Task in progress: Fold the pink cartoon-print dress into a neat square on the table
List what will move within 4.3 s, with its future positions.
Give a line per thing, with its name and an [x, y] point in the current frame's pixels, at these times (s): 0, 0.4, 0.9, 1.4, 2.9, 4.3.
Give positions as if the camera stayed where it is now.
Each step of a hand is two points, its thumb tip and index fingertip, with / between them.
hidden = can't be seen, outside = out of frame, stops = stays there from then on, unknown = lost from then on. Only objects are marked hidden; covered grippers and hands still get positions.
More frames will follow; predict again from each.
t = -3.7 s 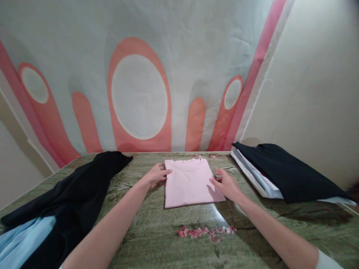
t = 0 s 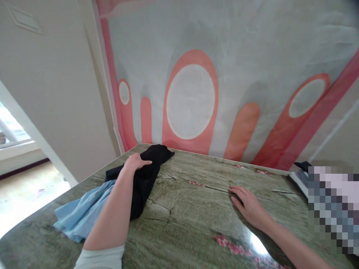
black T-shirt: [144, 174] [147, 174] [187, 196] [185, 194] hidden [242, 163]
light blue garment: [83, 213] [83, 213] [127, 189] [126, 188] [121, 187] [121, 187]
left hand: [151, 162]/[142, 159] [151, 147]/[152, 144] [191, 156]/[195, 151] [171, 178]/[174, 159] unknown
right hand: [233, 198]/[229, 192] [233, 198]/[229, 192] [234, 198]/[228, 192] [198, 204]/[198, 178] unknown

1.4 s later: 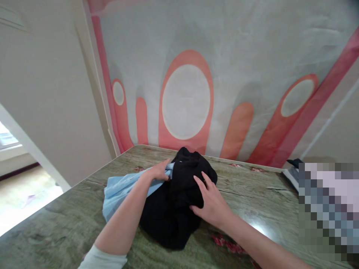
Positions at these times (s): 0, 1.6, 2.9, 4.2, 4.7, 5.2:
black T-shirt: [181, 196] hidden [228, 165] [238, 174] [237, 177] [228, 196]

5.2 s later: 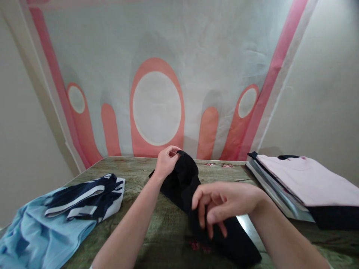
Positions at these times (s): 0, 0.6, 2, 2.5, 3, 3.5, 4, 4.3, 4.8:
black T-shirt: [194, 202] [202, 213] [225, 153] [203, 199] [202, 206] [203, 198] [201, 192] stops
left hand: [182, 154]/[182, 152] [201, 164]/[202, 157] unknown
right hand: [213, 224]/[196, 212] [210, 170]/[204, 165] [326, 130]/[317, 120] [242, 152]/[244, 147] [222, 187]/[220, 179] [225, 179]/[222, 175] [238, 229]/[229, 225] [235, 208]/[229, 207] [233, 210]/[230, 208]

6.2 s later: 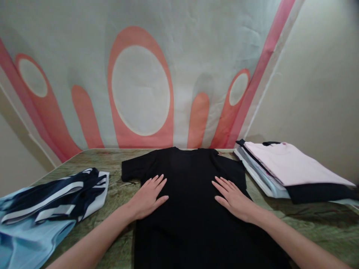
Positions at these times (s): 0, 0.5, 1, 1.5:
left hand: [167, 198]/[168, 181] [158, 201]/[158, 179] [160, 184]/[162, 170] [139, 190]/[135, 177]
right hand: [216, 198]/[212, 183] [211, 195]/[206, 180] [216, 161]/[216, 155] [219, 160]/[220, 155]

